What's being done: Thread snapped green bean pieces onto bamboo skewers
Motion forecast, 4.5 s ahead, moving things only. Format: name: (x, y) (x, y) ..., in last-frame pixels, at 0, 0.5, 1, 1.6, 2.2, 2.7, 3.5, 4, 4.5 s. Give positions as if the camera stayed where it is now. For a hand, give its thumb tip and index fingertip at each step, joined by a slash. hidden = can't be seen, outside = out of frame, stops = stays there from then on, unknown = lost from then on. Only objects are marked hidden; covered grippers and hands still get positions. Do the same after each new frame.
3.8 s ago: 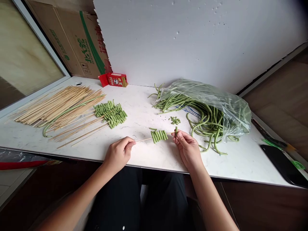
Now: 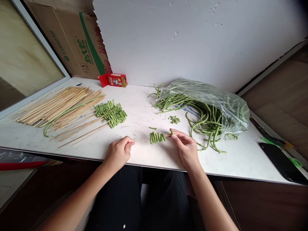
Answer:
bamboo skewer with green bean pieces: (154, 139) (153, 139) (153, 140) (151, 132) (150, 131) (152, 133) (154, 135) stops
short green bean piece: (172, 132) (171, 133) (165, 137) (162, 128) (160, 126) (163, 130) (164, 133) stops
short green bean piece: (153, 128) (153, 128) (153, 128) (160, 126) (168, 125) (175, 127) stops
right hand: (172, 135)/(171, 133) (171, 135)/(170, 136) (166, 137)/(166, 139) (159, 133)/(157, 131) (169, 127)/(168, 125) (177, 128)/(173, 130) stops

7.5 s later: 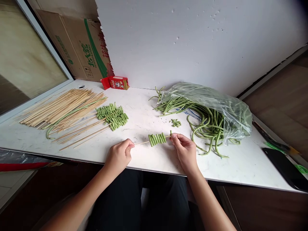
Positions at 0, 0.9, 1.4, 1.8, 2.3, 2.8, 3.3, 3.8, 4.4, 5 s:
bamboo skewer with green bean pieces: (154, 140) (155, 140) (155, 141) (155, 142) (155, 142) (156, 142) (156, 144) (135, 128) (133, 130) (133, 130)
short green bean piece: (171, 134) (174, 135) (172, 134) (172, 135) (168, 138) (167, 141) (168, 143) (146, 124) (143, 127) (144, 126)
left hand: (129, 144)/(132, 149) (129, 146)/(133, 149) (130, 146)/(133, 149) (128, 147)/(133, 150) (128, 147)/(133, 149) (127, 148)/(133, 150) (128, 148)/(134, 151) (115, 135)/(119, 138) (114, 136)/(115, 136) (115, 136)/(117, 136)
right hand: (172, 135)/(170, 137) (175, 137)/(173, 138) (173, 137)/(171, 138) (173, 138)/(170, 139) (169, 138)/(168, 141) (168, 138)/(170, 144) (170, 138)/(171, 144) (181, 134)/(177, 138) (199, 134)/(194, 133) (209, 128)/(210, 123)

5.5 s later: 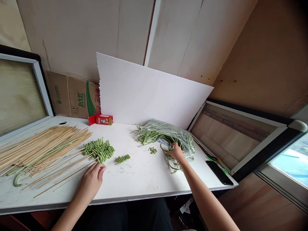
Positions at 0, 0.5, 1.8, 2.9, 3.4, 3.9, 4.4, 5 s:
long green bean: hidden hidden hidden (173, 126) (191, 104) (173, 119) (160, 154) (153, 158)
left hand: (104, 167)/(104, 170) (103, 167)/(104, 170) (103, 167)/(104, 170) (103, 167)/(104, 170) (104, 167)/(104, 170) (102, 166)/(103, 169) (101, 166)/(101, 169) (116, 161)/(114, 151)
right hand: (169, 152)/(172, 145) (176, 150)/(177, 146) (163, 138)/(162, 134) (169, 120)/(168, 120) (192, 95)/(190, 92) (165, 106)/(163, 105) (152, 134)/(151, 134) (137, 151)/(135, 150)

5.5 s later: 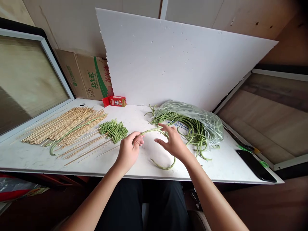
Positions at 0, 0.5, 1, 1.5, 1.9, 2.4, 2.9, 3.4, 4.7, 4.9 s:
long green bean: (167, 135) (144, 121) (140, 146) (125, 165) (128, 153) (132, 155) (136, 162) (137, 167) (122, 130) (136, 140)
left hand: (143, 135)/(145, 138) (131, 129)/(131, 133) (141, 155)/(133, 163) (159, 148)/(160, 150) (146, 140)/(147, 145) (152, 145)/(151, 148) (151, 145)/(150, 147) (156, 151)/(156, 154) unknown
right hand: (156, 140)/(158, 125) (178, 137)/(175, 147) (171, 145)/(164, 137) (161, 149)/(160, 136) (163, 146)/(161, 142) (159, 149)/(157, 145) (162, 148)/(161, 148) (161, 148)/(160, 151) (160, 163)/(157, 168) (167, 149)/(162, 150)

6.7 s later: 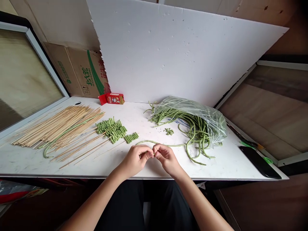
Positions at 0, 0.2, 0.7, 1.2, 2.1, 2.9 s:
long green bean: (150, 142) (150, 141) (151, 142) (154, 142) (150, 143) (138, 156)
left hand: (154, 152)/(153, 159) (154, 152)/(153, 159) (149, 148)/(149, 152) (141, 145)/(149, 139) (152, 153)/(152, 156) (123, 139)/(123, 144)
right hand: (153, 152)/(154, 155) (154, 152)/(155, 156) (168, 133)/(169, 134) (163, 137)/(160, 134) (151, 152)/(152, 151) (168, 140)/(166, 140)

